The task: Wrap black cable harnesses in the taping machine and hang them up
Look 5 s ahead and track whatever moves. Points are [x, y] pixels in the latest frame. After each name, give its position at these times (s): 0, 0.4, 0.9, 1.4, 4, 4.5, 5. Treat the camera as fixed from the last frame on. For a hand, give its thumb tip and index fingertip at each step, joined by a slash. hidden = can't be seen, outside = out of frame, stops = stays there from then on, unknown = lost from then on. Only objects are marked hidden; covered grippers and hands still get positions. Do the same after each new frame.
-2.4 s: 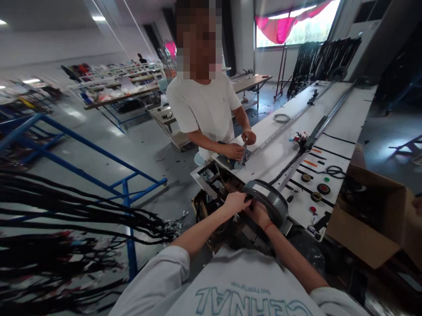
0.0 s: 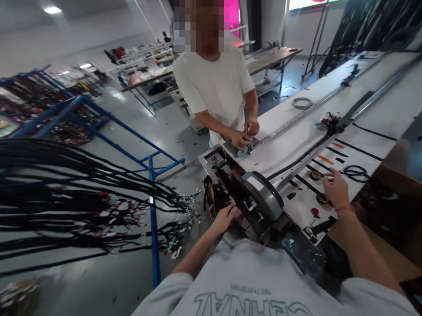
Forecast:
left hand: [237, 206]/[235, 214] [234, 200]/[235, 206] [235, 201]/[237, 207] [243, 214]/[243, 216] [243, 215]/[243, 220] [244, 218]/[242, 224] [226, 229]/[227, 231]
right hand: [323, 181]/[325, 173] [247, 202]/[247, 193] [249, 198]/[246, 198] [244, 198]/[242, 200] unknown

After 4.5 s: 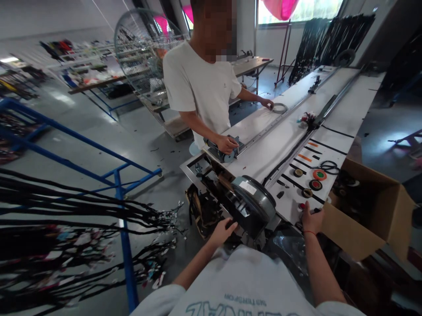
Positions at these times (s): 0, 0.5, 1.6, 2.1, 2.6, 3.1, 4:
black cable harness: hidden [223, 234] [233, 221] stops
left hand: [237, 225]/[235, 231] [219, 241]/[220, 242] [230, 220]/[232, 230] stops

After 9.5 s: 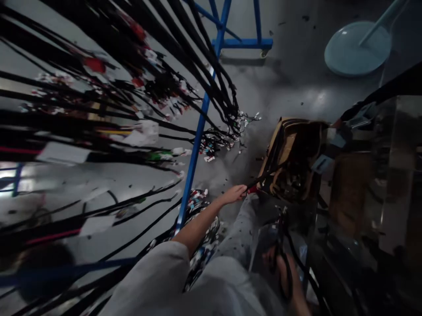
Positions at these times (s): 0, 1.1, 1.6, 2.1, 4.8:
black cable harness: [260, 180] [198, 240] hidden hidden hidden
left hand: [250, 183]/[249, 192] [212, 246]/[211, 244] unknown

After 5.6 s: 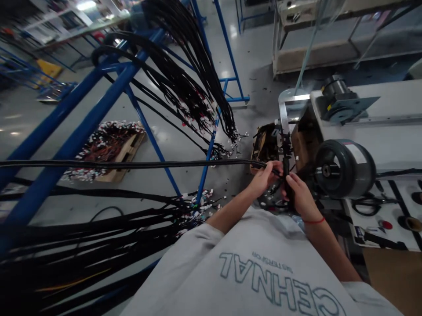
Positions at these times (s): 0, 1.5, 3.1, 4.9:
black cable harness: [218, 162] [151, 157] [146, 116] outside
left hand: [273, 157]/[279, 161] [137, 155]/[158, 159] [173, 115]/[177, 119] [357, 193]/[363, 182]
right hand: [285, 176]/[280, 176] [259, 158]/[261, 165] [261, 175]/[258, 174] outside/[418, 205]

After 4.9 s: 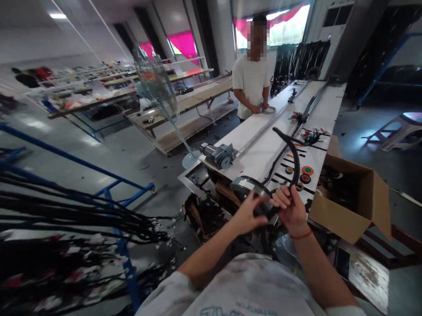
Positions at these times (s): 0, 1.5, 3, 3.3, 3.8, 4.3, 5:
black cable harness: [295, 167] [323, 201] [288, 204] [289, 205] [286, 202] [289, 205] [284, 209]
left hand: [269, 215]/[267, 198] [299, 218]/[293, 223] [251, 217]/[251, 214] [255, 218]/[257, 212] [256, 207]/[260, 204] [264, 212]/[268, 212] [267, 222]/[272, 220]

